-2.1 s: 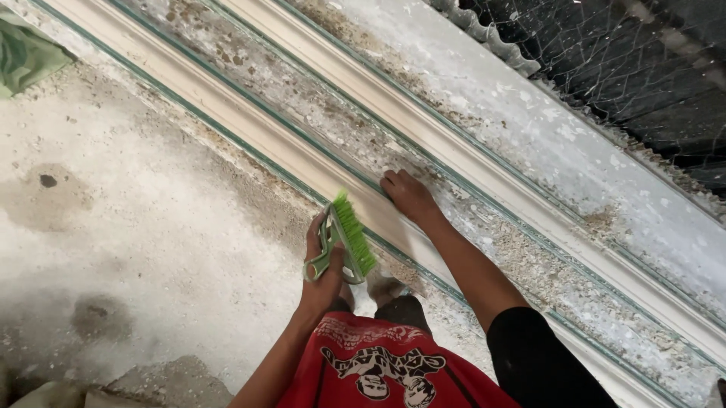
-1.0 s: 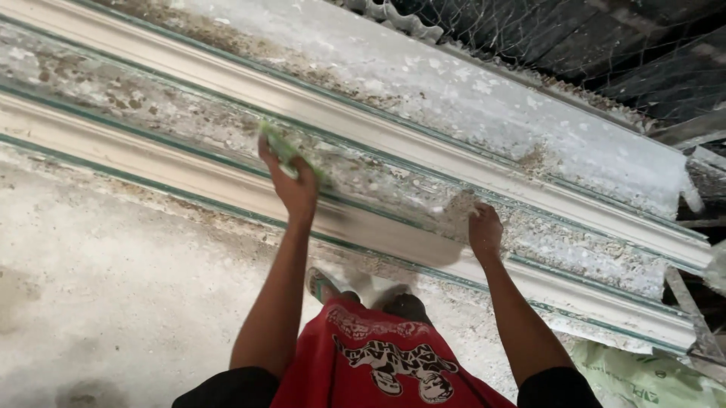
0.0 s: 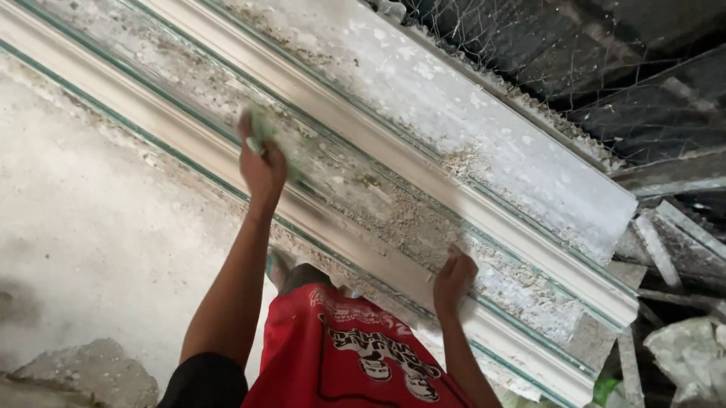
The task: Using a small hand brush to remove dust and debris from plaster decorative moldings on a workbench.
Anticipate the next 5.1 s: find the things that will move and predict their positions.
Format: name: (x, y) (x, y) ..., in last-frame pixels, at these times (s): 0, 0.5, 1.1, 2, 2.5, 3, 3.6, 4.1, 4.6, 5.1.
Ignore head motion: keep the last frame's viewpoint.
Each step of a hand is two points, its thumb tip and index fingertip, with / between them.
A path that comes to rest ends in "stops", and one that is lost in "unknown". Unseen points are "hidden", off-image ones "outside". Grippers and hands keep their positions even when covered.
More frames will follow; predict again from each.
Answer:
green hand brush: (268, 141) (330, 194) (247, 190) (237, 216) (316, 246) (371, 291) (358, 240) (336, 206) (332, 186) (365, 169)
left hand: (298, 150)/(272, 132) (338, 204)/(332, 193) (262, 218)/(240, 189) (238, 227)/(207, 205) (317, 251)/(301, 230) (368, 295)/(358, 277) (351, 248)/(336, 228) (346, 214)/(335, 200) (342, 195)/(328, 182) (368, 192)/(351, 166)
right hand: (453, 254)/(447, 248) (445, 259)/(436, 246) (405, 285)/(401, 279) (427, 316)/(399, 309) (442, 320)/(418, 320) (477, 345)/(456, 341) (483, 340)/(483, 349) (499, 308)/(502, 289) (493, 298)/(510, 284) (507, 297)/(527, 284)

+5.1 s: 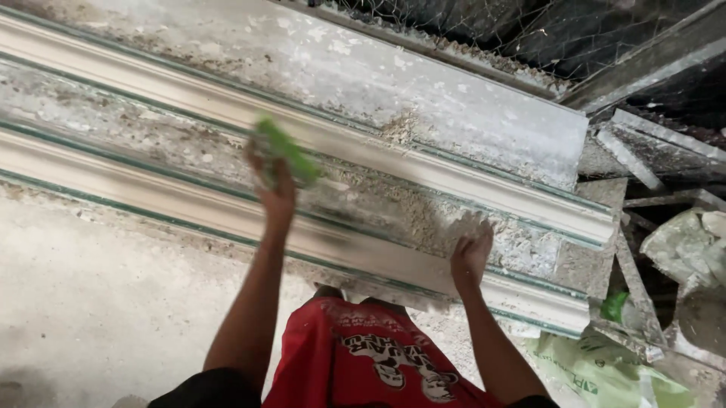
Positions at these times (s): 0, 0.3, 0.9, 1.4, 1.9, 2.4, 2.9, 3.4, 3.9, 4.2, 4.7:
green hand brush: (282, 154) (388, 212) (327, 121) (296, 102) (359, 89) (411, 71) (533, 149) (551, 182) (380, 139) (507, 174) (562, 201)
left hand: (294, 176)/(267, 154) (378, 204)/(358, 177) (319, 133)/(292, 108) (302, 110)/(278, 111) (357, 86)/(343, 85) (406, 84)/(401, 78) (512, 155)/(518, 142) (550, 191)/(547, 181) (393, 132)/(390, 139) (499, 164)/(492, 148) (549, 188)/(541, 178)
right hand: (463, 239)/(479, 221) (446, 232)/(473, 211) (455, 234)/(477, 214) (457, 235)/(479, 216) (457, 235)/(480, 217) (462, 243)/(480, 223) (594, 215)/(593, 218) (594, 219)/(593, 219) (600, 215)/(601, 216) (595, 213)/(594, 212) (607, 218)/(599, 207)

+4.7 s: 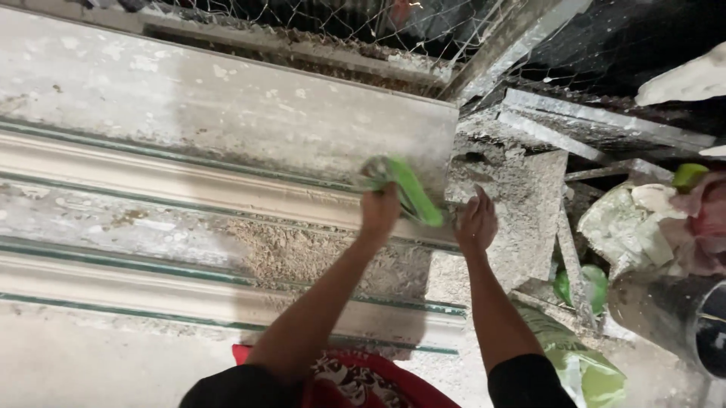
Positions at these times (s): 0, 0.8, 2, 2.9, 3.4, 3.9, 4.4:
green hand brush: (406, 190) (330, 174) (440, 153) (475, 239) (102, 195) (114, 203) (184, 234)
left hand: (389, 177)/(382, 165) (329, 172)/(321, 165) (453, 180)/(460, 141) (467, 229)/(465, 203) (117, 195)/(71, 191) (130, 203)/(106, 197) (187, 240)/(154, 226)
right hand: (478, 200)/(476, 186) (487, 208)/(488, 191) (496, 200)/(501, 193) (521, 216)/(519, 206) (460, 262)/(453, 253) (430, 255)/(439, 244) (417, 261)/(425, 243)

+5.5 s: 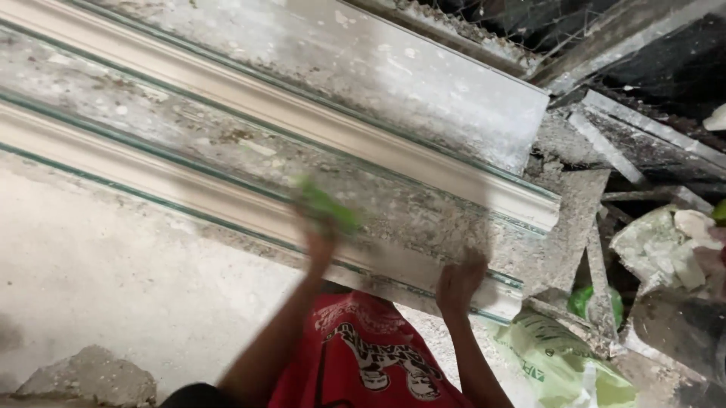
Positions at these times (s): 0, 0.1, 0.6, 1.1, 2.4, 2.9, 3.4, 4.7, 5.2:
green hand brush: (326, 209) (369, 216) (375, 225) (402, 237) (404, 262) (449, 309) (502, 328) (374, 250) (383, 230)
left hand: (325, 213)/(316, 197) (369, 222)/(362, 211) (383, 217)/(349, 200) (385, 238)/(382, 223) (397, 285)/(369, 269) (436, 321)/(435, 309) (492, 335)/(485, 304) (392, 257)/(390, 256) (376, 245)/(370, 244)
right hand: (450, 262)/(459, 248) (443, 261)/(449, 245) (434, 250)/(440, 238) (453, 273)/(465, 266) (498, 271)/(475, 270) (512, 282)/(493, 277) (522, 277)/(511, 273) (511, 269)/(502, 262) (499, 257)/(495, 252)

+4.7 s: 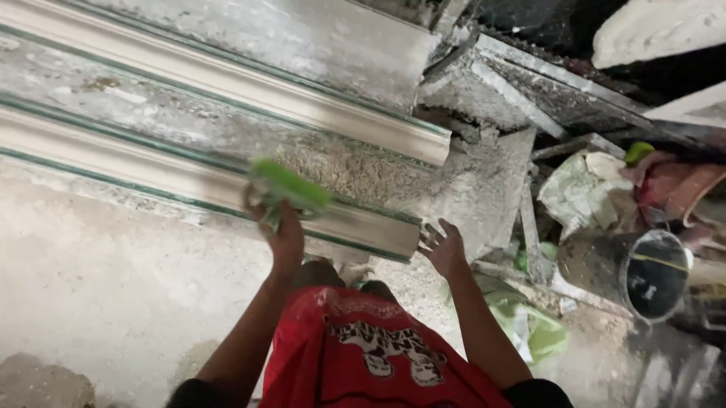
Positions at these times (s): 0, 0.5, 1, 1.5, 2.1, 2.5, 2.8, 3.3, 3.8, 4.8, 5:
green hand brush: (287, 190) (298, 172) (329, 185) (392, 213) (377, 187) (401, 198) (329, 159) (283, 167) (307, 204) (290, 133) (422, 217)
left hand: (305, 197)/(307, 199) (291, 186)/(286, 188) (304, 181)/(299, 163) (374, 201)/(377, 198) (374, 191)/(350, 164) (404, 200)/(400, 201) (328, 183)/(336, 172) (294, 176)/(272, 171) (335, 205)/(328, 209) (291, 144)/(276, 130) (417, 203)/(405, 181)
right hand: (443, 221)/(438, 218) (434, 213)/(433, 212) (431, 209)/(429, 208) (438, 205)/(424, 205) (443, 202)/(440, 200) (448, 205)/(447, 205) (454, 202)/(451, 201) (441, 205)/(441, 203) (443, 200)/(438, 198) (445, 192)/(440, 198) (445, 179)/(444, 180)

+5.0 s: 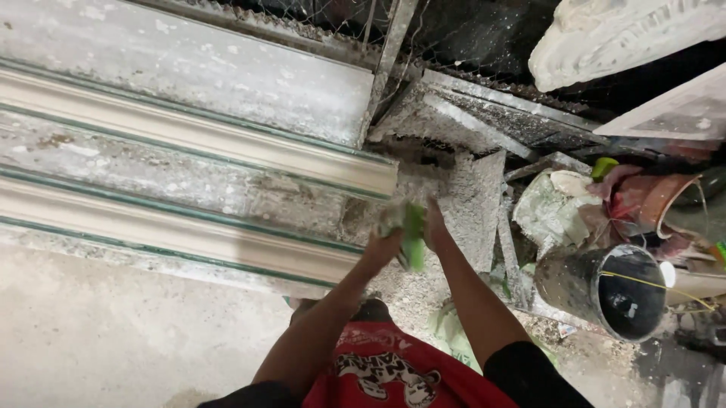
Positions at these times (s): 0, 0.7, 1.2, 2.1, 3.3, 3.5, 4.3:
green hand brush: (408, 236) (352, 157) (257, 173) (267, 226) (288, 313) (230, 378) outside
left hand: (401, 223)/(388, 204) (356, 157)/(348, 166) (257, 203)/(249, 199) (253, 221)/(239, 207) (269, 314)/(266, 299) (220, 378)/(214, 365) outside
right hand: (426, 197)/(427, 198) (449, 205)/(449, 206) (420, 214)/(416, 214) (347, 205)/(352, 200) (342, 249)/(315, 262) (302, 305)/(288, 307) outside

